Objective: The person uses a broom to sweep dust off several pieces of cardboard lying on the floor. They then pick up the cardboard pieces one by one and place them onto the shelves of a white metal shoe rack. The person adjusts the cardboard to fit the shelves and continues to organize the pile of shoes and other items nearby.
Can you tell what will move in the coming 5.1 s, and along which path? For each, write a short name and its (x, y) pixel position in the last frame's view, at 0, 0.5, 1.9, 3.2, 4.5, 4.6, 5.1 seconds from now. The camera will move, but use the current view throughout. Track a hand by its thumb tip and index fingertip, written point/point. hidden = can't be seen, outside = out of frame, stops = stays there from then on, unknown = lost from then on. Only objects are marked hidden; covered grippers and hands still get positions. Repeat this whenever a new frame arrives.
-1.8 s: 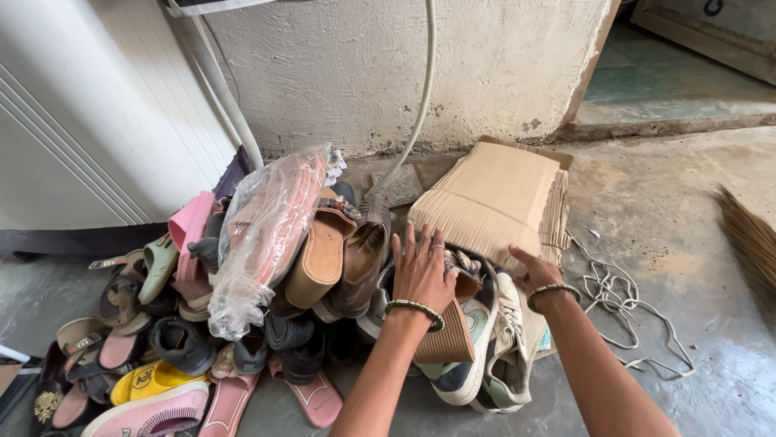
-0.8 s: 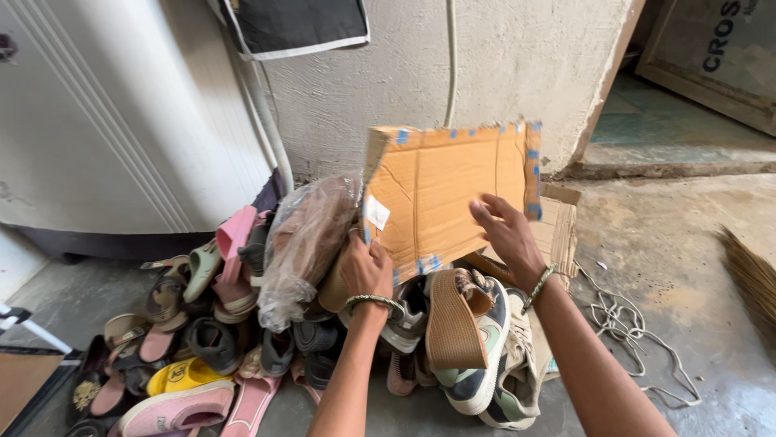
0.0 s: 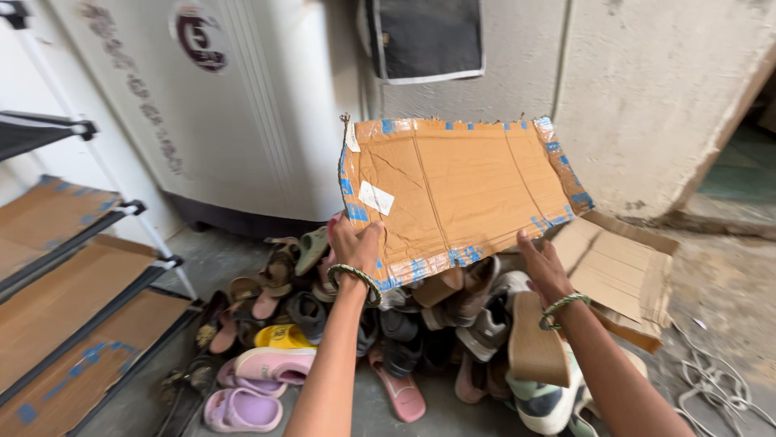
brown cardboard sheet with blue-taped edges: (458, 194) (284, 155) outside outside outside outside outside
left hand: (379, 222)/(369, 211) (120, 225)/(117, 211) outside outside outside outside outside
right hand: (522, 234)/(538, 241) (386, 192)/(385, 198) outside/(11, 204) outside outside outside outside

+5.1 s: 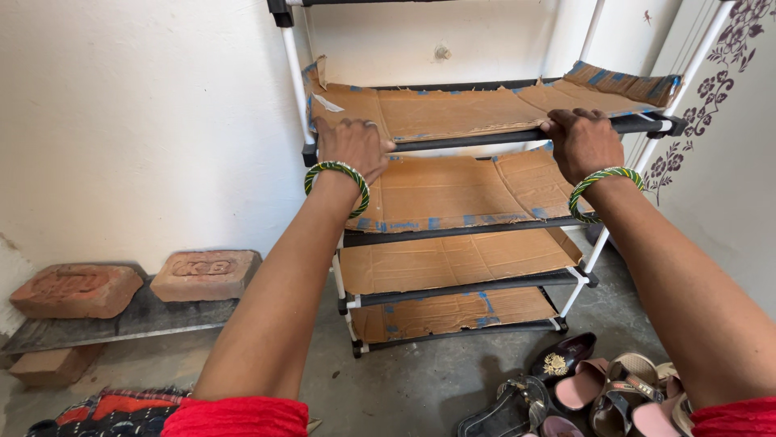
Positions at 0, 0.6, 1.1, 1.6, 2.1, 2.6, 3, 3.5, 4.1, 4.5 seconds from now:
left hand: (392, 149)/(366, 139) (350, 157)/(339, 133) (345, 164)/(332, 141) (366, 174)/(356, 110) (401, 186)/(373, 117) (485, 253)/(455, 178) (616, 312)/(591, 228) outside outside unknown
right hand: (544, 123)/(551, 121) (543, 117)/(550, 118) (541, 121)/(554, 126) (545, 151)/(579, 111) (543, 194)/(573, 137) (608, 281)/(673, 211) outside outside unknown

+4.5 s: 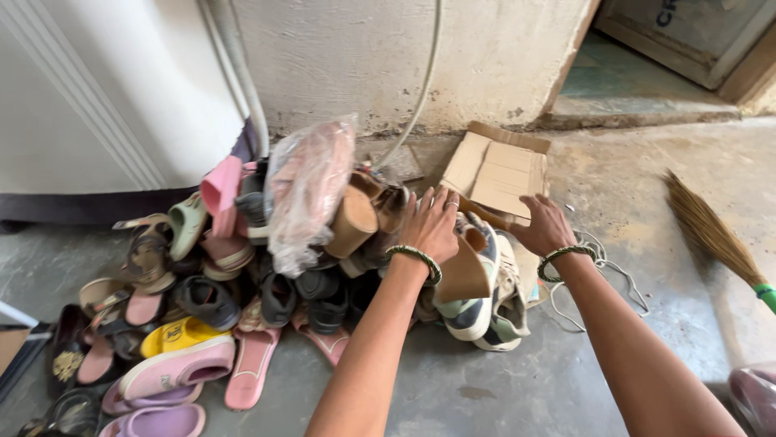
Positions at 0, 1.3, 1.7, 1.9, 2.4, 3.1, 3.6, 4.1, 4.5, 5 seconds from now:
wide tan cardboard sheet with folded ends: (475, 170) (475, 170) (512, 178) (493, 192) (481, 208) (464, 201) (432, 153) (383, 122) (350, 83) outside
narrow cardboard strip: (504, 177) (504, 177) (532, 177) (517, 193) (503, 197) (508, 165) (574, 137) (480, 167) (504, 111) outside
left hand: (444, 230)/(449, 193) (504, 246)/(477, 213) (490, 194)/(446, 206) (474, 189)/(445, 209) (466, 212)/(454, 215) (454, 220)/(448, 224) (416, 199)/(410, 197) (379, 186)/(368, 185) (332, 147)/(318, 136) outside
right hand: (510, 226)/(524, 195) (534, 236)/(530, 234) (511, 206)/(509, 204) (488, 226)/(484, 221) (497, 214)/(500, 205) (549, 177)/(544, 174) (607, 156)/(609, 145) (507, 172)/(502, 165) (558, 95)/(553, 85) outside

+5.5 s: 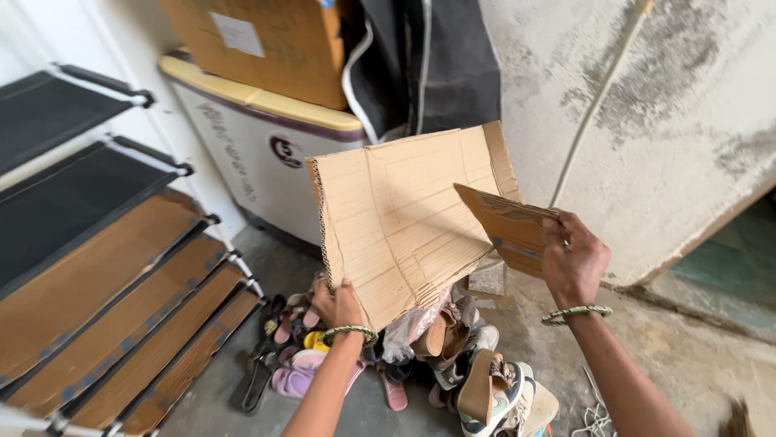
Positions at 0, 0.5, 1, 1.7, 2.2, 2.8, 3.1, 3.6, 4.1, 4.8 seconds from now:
wide tan cardboard sheet with folded ends: (412, 218) (285, 236) (148, 241) (100, 227) (73, 234) (56, 256) (53, 265) (53, 253) (71, 242) (36, 223)
narrow cardboard strip: (512, 231) (413, 212) (282, 162) (260, 143) (272, 180) outside outside outside outside outside
left hand: (345, 281)/(343, 273) (206, 316)/(207, 314) (56, 343)/(52, 338) outside outside outside outside outside outside outside
right hand: (551, 222)/(553, 215) (445, 159)/(447, 152) (307, 86)/(311, 78) (274, 71)/(283, 69) (287, 81)/(293, 76) outside outside outside (191, 188)/(237, 197) (184, 179)/(205, 155)

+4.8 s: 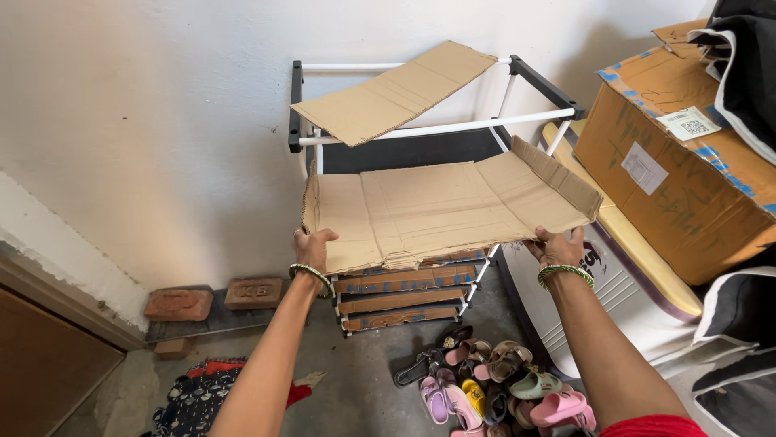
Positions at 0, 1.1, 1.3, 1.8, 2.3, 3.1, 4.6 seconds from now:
wide tan cardboard sheet with folded ends: (443, 209) (428, 170) (428, 170) (427, 170) (430, 169) (412, 167) (412, 167)
narrow cardboard strip: (395, 93) (395, 93) (395, 93) (395, 93) (395, 93) (395, 96) (472, 254)
left hand: (336, 234)/(306, 231) (317, 211)/(304, 181) (316, 208)/(303, 177) (330, 204)/(315, 181) (365, 211)/(347, 195) (355, 138)/(354, 153) (357, 281)/(356, 276)
right hand: (538, 229)/(565, 216) (510, 191)/(522, 182) (502, 193)/(514, 186) (503, 192)/(531, 187) (484, 197)/(487, 194) (447, 143)/(447, 140) (546, 267)/(546, 267)

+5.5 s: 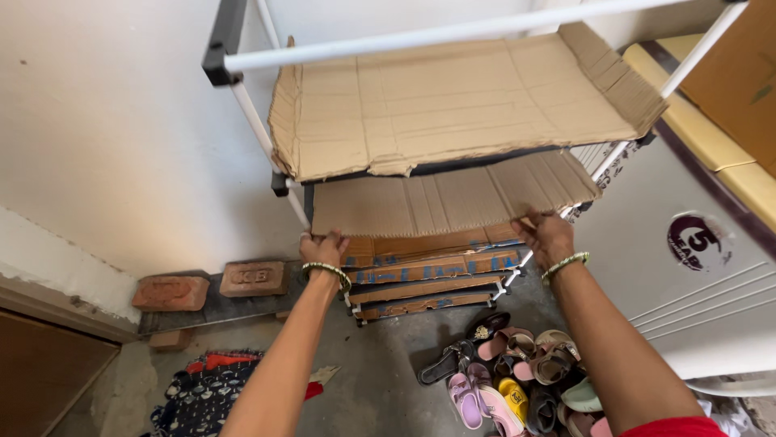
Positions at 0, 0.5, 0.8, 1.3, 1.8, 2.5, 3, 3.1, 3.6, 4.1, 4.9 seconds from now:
narrow cardboard strip: (449, 200) (432, 193) (432, 192) (428, 188) (424, 188) (434, 186) stops
left hand: (334, 228)/(324, 225) (341, 231)/(328, 214) (384, 236)/(371, 219) (391, 244)/(363, 218) (392, 242)/(359, 219) (395, 241)/(356, 211) (397, 247)/(349, 216) (398, 250)/(352, 217) (387, 268)/(354, 224) (427, 325)/(412, 285) outside
right hand: (535, 212)/(530, 211) (504, 200)/(514, 208) (477, 206)/(485, 202) (477, 211)/(486, 190) (473, 208)/(478, 192) (467, 214)/(487, 193) (471, 219)/(492, 196) (474, 221)/(495, 196) (494, 252)/(515, 223) (594, 335)/(595, 325) outside

